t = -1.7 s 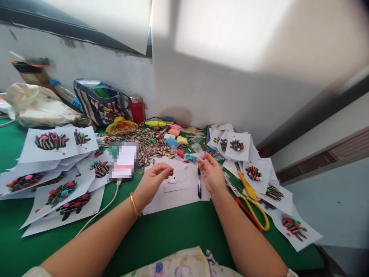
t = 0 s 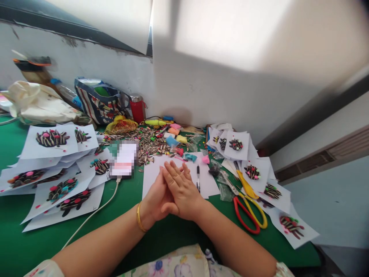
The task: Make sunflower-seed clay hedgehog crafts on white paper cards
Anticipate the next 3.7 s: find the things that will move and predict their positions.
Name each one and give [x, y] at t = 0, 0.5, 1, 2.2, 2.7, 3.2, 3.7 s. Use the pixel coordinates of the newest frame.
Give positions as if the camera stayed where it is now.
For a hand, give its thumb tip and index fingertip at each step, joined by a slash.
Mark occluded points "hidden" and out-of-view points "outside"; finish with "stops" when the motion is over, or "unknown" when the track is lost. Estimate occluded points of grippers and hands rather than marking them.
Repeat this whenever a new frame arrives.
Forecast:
small piece of dark clay: hidden hidden hidden [161, 177] [159, 180] [177, 177] [177, 178]
left hand: [164, 165]/[183, 164] [161, 163]/[182, 165] [154, 160]/[175, 160] [149, 159]/[171, 158] [153, 160]/[174, 160] [177, 174]/[179, 173] [179, 176]/[181, 176]
right hand: [158, 210]/[163, 169] [155, 217]/[159, 174] [151, 227]/[151, 182] [158, 209]/[160, 173] [160, 200]/[158, 177] [179, 178]/[177, 172] [176, 180]/[174, 172]

